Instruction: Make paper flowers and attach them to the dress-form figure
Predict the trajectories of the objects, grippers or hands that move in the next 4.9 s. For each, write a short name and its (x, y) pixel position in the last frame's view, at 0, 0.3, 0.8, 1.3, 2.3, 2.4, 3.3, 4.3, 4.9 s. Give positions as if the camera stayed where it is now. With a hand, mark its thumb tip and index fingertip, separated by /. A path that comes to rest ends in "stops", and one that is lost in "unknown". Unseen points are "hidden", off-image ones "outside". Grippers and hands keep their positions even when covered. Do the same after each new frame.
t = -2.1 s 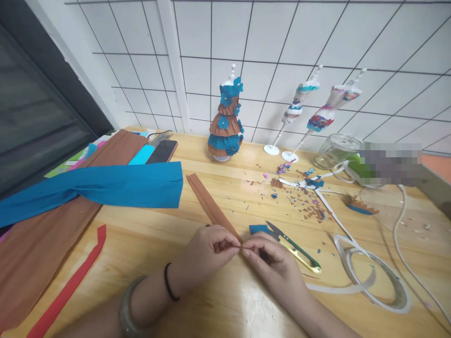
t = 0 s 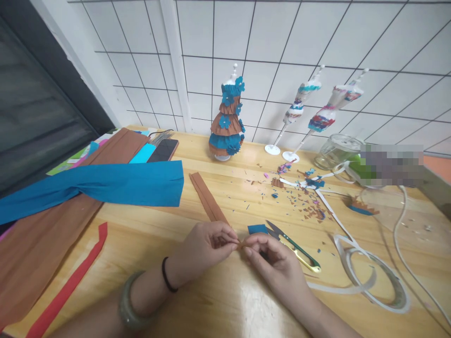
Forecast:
left hand: (235, 246)/(238, 245) (233, 244)/(237, 249) (235, 246)/(241, 245) (235, 245)/(239, 244) (234, 245)/(236, 250) (234, 245)/(236, 248) (233, 243)/(238, 245) (234, 249)/(238, 248) (236, 250)/(238, 258)

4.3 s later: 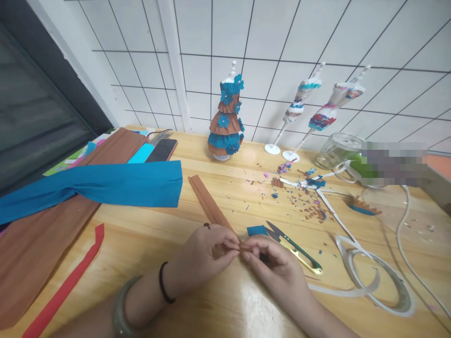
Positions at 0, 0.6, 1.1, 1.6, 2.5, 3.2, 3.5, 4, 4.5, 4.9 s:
narrow brown crepe paper strip: (213, 211) (213, 212) (213, 213) (212, 213) (215, 211) (218, 210) (219, 209) stops
left hand: (233, 251)/(238, 249) (236, 252)/(238, 260) (233, 249)/(237, 253) (230, 247)/(237, 253) (236, 251)/(240, 249) stops

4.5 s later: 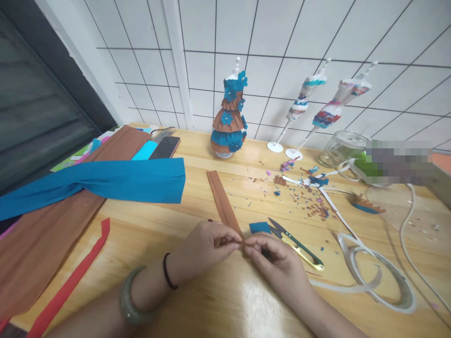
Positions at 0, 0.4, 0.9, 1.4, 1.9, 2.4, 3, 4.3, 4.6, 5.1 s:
right hand: (249, 248)/(244, 247) (252, 247)/(246, 246) (254, 247)/(246, 248) (255, 249)/(246, 248) (250, 250)/(248, 237) (251, 248)/(247, 245) (248, 248)/(244, 244) stops

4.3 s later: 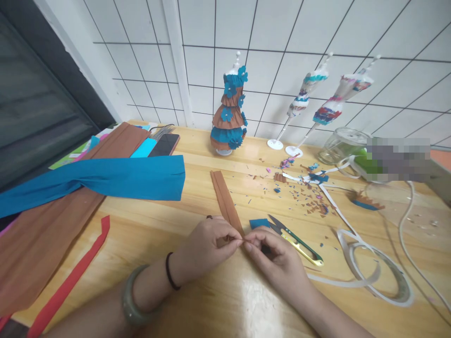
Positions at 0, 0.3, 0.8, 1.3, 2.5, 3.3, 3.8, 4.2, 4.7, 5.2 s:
narrow brown crepe paper strip: (226, 204) (226, 204) (226, 205) (227, 205) (220, 202) (213, 219) stops
green and gold thread snips: (295, 239) (295, 239) (295, 239) (295, 239) (286, 234) (263, 253) (260, 256) (258, 258) (256, 261) (255, 261)
left hand: (238, 240)/(242, 247) (237, 240)/(241, 241) (236, 238)/(240, 241) (237, 239)/(236, 242) (238, 229)/(231, 226) (242, 252)/(250, 248) (241, 261)/(251, 225) (240, 261)/(255, 224) (240, 261)/(256, 223) (240, 262)/(257, 227)
right hand: (248, 244)/(244, 246) (249, 241)/(246, 244) (248, 242)/(244, 244) (247, 242)/(243, 242) (284, 238)/(279, 231) (265, 260)/(256, 243) (263, 264)/(253, 250) (259, 265)/(248, 253) (261, 268)/(246, 257) (260, 266)/(246, 258)

